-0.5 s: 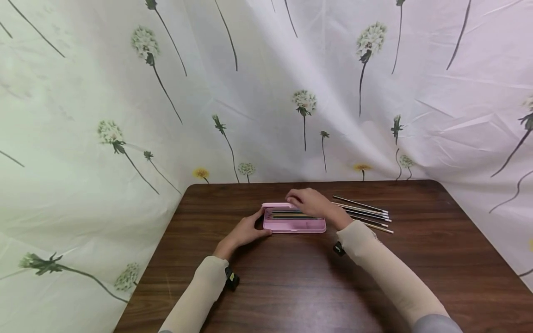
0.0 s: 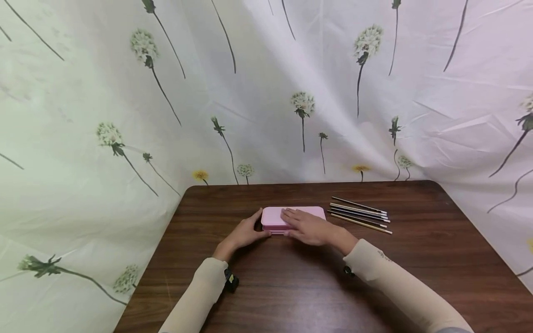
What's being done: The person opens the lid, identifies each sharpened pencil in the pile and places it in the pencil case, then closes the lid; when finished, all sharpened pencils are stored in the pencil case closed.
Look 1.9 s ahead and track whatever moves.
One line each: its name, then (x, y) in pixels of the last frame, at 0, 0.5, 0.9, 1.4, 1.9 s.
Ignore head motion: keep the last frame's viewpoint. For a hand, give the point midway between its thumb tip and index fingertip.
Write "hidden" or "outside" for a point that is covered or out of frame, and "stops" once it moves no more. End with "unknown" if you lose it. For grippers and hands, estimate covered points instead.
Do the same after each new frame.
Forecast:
right hand: (273, 223) (273, 230) (273, 233) stops

